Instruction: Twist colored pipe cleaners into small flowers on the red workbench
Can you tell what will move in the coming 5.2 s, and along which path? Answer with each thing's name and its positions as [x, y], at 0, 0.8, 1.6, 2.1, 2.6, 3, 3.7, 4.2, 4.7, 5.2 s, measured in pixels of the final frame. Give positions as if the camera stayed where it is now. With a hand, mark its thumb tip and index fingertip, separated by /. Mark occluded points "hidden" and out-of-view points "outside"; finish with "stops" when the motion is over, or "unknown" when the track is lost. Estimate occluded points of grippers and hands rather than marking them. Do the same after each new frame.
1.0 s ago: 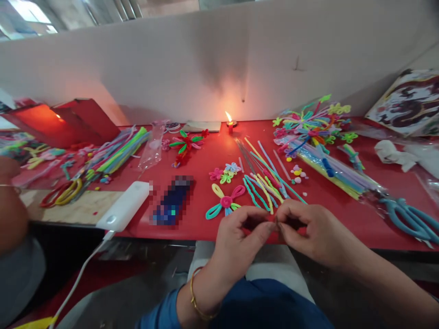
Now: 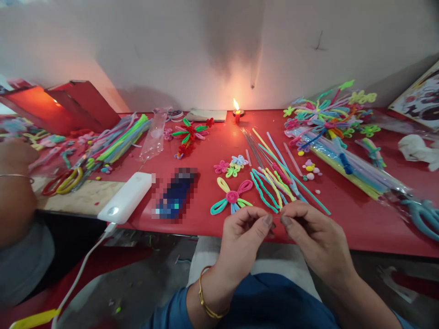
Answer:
left hand: [269, 215]/[270, 220] [273, 223]/[275, 228] [240, 211]/[243, 212] [240, 213]/[243, 215] [241, 215]/[245, 217] stops
right hand: [285, 217]/[283, 224] [284, 221]/[284, 232] [367, 195]/[364, 199] [333, 172]/[325, 166] [299, 154]/[294, 153] [301, 178]/[298, 172] [319, 188]/[319, 191] [335, 185]/[334, 185] [310, 182]/[302, 179] [300, 188]/[299, 182]

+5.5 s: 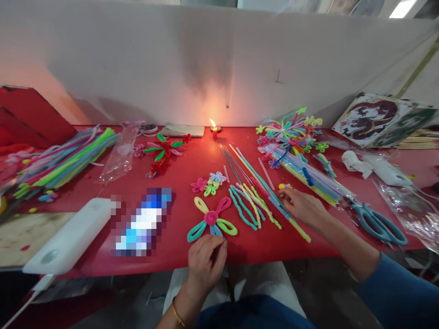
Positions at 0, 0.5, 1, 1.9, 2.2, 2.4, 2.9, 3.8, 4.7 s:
bunch of long pastel pipe cleaners: [259, 182] [259, 182] [260, 178] [339, 126] [335, 141] [324, 147] [300, 170] [408, 230] [281, 257]
left hand: [223, 242]/[227, 245] [222, 242]/[227, 245] [222, 244]/[226, 245] [223, 245]/[227, 247] [253, 228]/[252, 215] [272, 217]/[271, 211] [256, 230]/[258, 239] [273, 262]/[274, 252] [276, 265]/[283, 273]
right hand: [283, 200]/[278, 194] [282, 200]/[277, 195] [253, 172]/[255, 170] [309, 146]/[317, 141] [289, 186]/[287, 181] [277, 207]/[275, 199] [271, 209]/[260, 207] [384, 225]/[372, 227] [287, 225]/[277, 224]

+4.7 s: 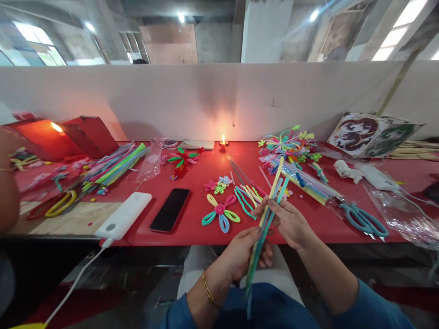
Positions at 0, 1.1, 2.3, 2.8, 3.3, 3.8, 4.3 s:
bunch of long pastel pipe cleaners: [266, 222] [211, 197] [231, 208] [222, 202] [219, 195] [235, 216] [292, 207]
left hand: [263, 228]/[271, 240] [224, 203]/[231, 207] [241, 208]/[248, 211] [236, 205]/[242, 203] [246, 210]/[252, 214] [240, 208]/[243, 212] [192, 203]/[195, 207]
right hand: [268, 198]/[264, 202] [252, 237]/[244, 236] [342, 252]/[338, 230] [270, 235]/[262, 235] [256, 239]/[256, 248] [268, 253]/[263, 250] [327, 242]/[329, 254]

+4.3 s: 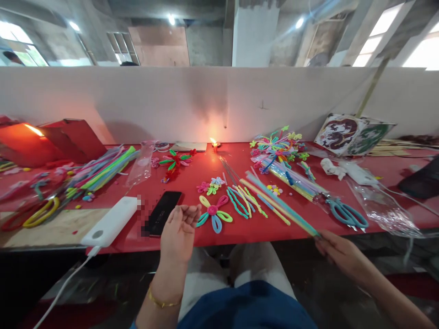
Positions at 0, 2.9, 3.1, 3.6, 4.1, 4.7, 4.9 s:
bunch of long pastel pipe cleaners: [281, 205] [284, 194] stops
multicolored pipe cleaner flower wand with blue handle: [276, 158] hidden [309, 102] [279, 130] [302, 131] [305, 130] [295, 130]
left hand: [183, 205]/[186, 209] [241, 253]/[245, 255] [240, 253]/[244, 255] [192, 223]/[191, 218] [176, 211]/[162, 197] [176, 210]/[162, 195] [175, 206]/[159, 194]

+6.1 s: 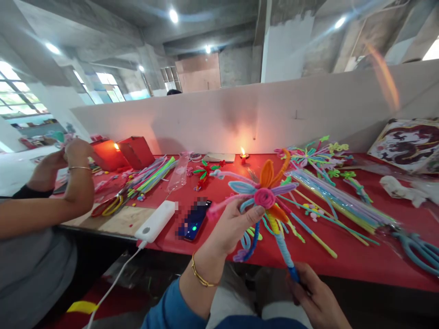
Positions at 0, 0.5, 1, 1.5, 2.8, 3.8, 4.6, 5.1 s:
multicolored pipe cleaner flower wand with blue handle: [265, 199] [287, 226] [311, 246] [313, 254] [309, 253] [301, 242] [330, 272] [338, 268]
left hand: [265, 206]/[266, 200] [288, 219]/[290, 225] [310, 242]/[307, 236] [313, 253]/[311, 247] [317, 263]/[314, 250] [297, 247]/[296, 244] [247, 215]/[259, 217] [254, 216]/[261, 218]
right hand: [288, 278]/[285, 277] [294, 275]/[282, 264] [313, 246]/[309, 232] [317, 253]/[314, 243] [318, 244]/[312, 239] [310, 271]/[305, 274] [349, 292]/[338, 278] [354, 290]/[346, 284]

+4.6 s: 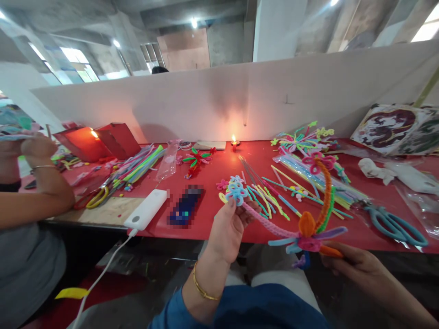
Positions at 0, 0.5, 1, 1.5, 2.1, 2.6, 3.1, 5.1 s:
multicolored pipe cleaner flower wand with blue handle: [308, 242] [315, 238] [342, 188] [267, 202] [265, 206] [327, 191] outside [422, 165]
left hand: [234, 197]/[246, 199] [241, 198]/[248, 200] [266, 211]/[270, 210] [265, 204]/[263, 202] [266, 207]/[270, 205] [240, 212]/[236, 199] [243, 242]/[242, 238] [259, 263]/[258, 262]
right hand: [323, 257]/[315, 247] [327, 256]/[321, 251] [341, 222]/[343, 204] [283, 242]/[272, 218] [279, 246]/[270, 224] [323, 233]/[323, 215] outside [409, 186]/[404, 185]

